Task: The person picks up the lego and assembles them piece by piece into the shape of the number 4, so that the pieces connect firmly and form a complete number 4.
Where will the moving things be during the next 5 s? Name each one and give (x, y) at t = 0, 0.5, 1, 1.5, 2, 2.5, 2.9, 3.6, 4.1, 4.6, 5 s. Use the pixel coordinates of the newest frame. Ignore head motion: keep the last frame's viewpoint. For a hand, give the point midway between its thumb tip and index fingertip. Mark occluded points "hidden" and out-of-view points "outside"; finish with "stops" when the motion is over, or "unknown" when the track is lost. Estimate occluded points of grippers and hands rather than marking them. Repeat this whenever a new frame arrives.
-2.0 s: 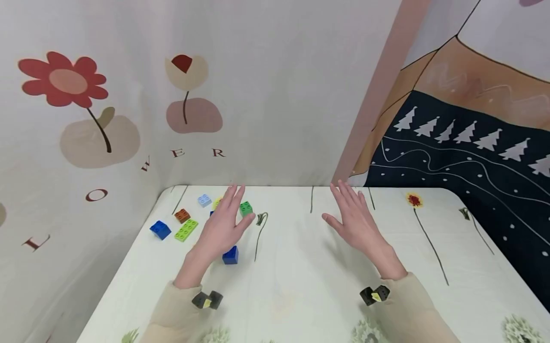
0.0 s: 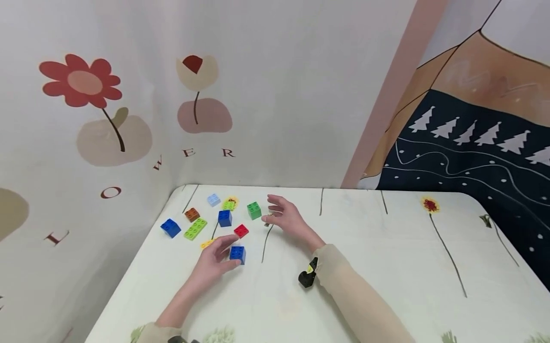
blue square lego brick: (237, 254) (237, 254) (238, 254) (238, 255) (238, 255) (240, 256) (242, 252) (255, 245) (273, 238) (294, 233) (305, 232)
green square lego brick: (253, 210) (253, 210) (254, 210) (254, 211) (256, 211) (265, 215) (273, 222) (295, 237) (306, 241) stops
left hand: (231, 249) (231, 251) (231, 252) (231, 253) (232, 255) (234, 255) (235, 253) (248, 245) (267, 237) (287, 232) (297, 232)
right hand: (257, 207) (248, 207) (246, 207) (244, 210) (248, 212) (258, 216) (266, 224) (286, 239) (298, 242) stops

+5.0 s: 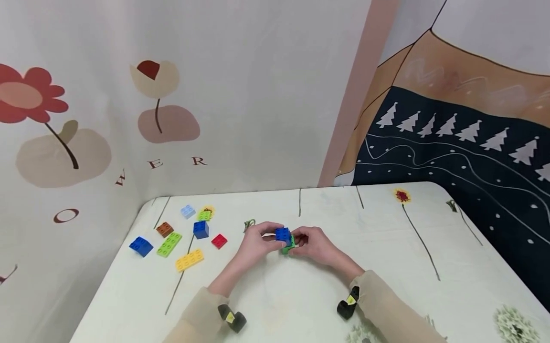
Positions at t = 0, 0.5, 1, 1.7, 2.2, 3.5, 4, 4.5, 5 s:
left hand: (277, 236) (279, 236) (279, 235) (280, 234) (281, 235) (280, 236) (266, 242) (211, 239) (182, 256)

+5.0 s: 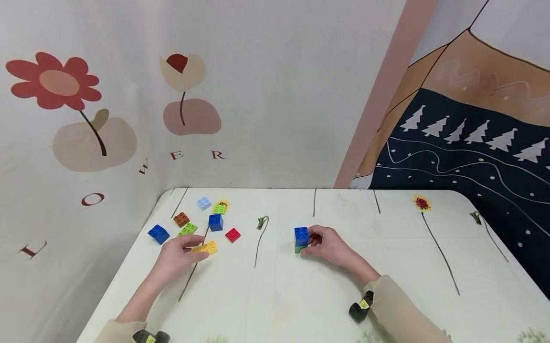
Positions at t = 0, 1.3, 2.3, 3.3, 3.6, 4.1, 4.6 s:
long yellow lego plate: (205, 249) (204, 250) (233, 239) (272, 228) (282, 232) (292, 232) (295, 231)
left hand: (197, 247) (198, 252) (226, 241) (268, 231) (278, 235) (286, 234) (290, 234)

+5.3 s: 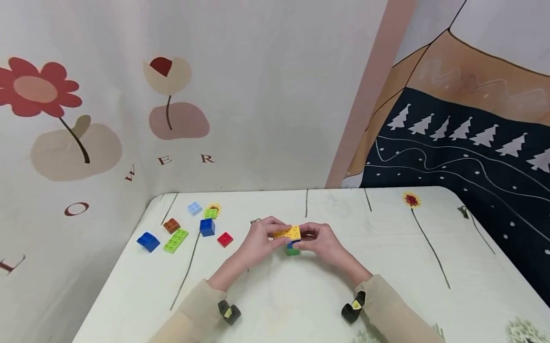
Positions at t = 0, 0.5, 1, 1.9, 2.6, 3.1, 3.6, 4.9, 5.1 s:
left hand: (283, 235) (284, 235) (285, 237) (284, 236) (238, 235) (204, 240) (167, 244) (168, 243) (171, 242)

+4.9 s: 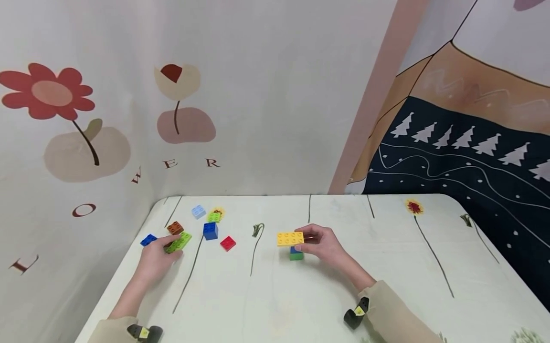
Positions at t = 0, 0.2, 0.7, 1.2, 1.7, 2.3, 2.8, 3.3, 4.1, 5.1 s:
long lime green lego plate: (179, 243) (180, 242) (183, 243) (181, 245) (203, 241) (244, 239) (265, 240) (269, 238) (276, 237) (278, 237)
left hand: (172, 245) (175, 244) (175, 244) (176, 246) (197, 243) (238, 243) (260, 242) (266, 241) (276, 239) (277, 240)

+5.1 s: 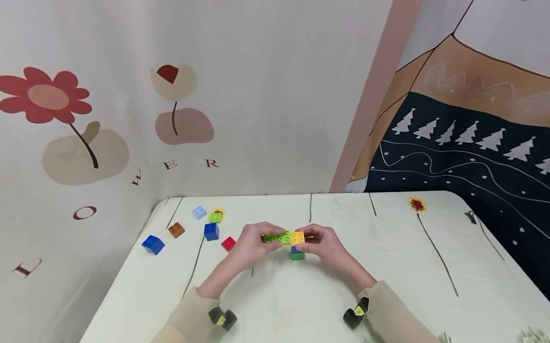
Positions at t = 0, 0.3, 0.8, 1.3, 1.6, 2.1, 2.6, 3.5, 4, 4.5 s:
small red lego piece: (229, 244) (229, 244) (229, 244) (229, 244) (229, 244) (229, 244) (229, 244) (228, 243) (233, 245) (246, 247)
left hand: (277, 240) (278, 240) (277, 241) (277, 240) (276, 239) (241, 235) (210, 237) (221, 244) (225, 245) (239, 248)

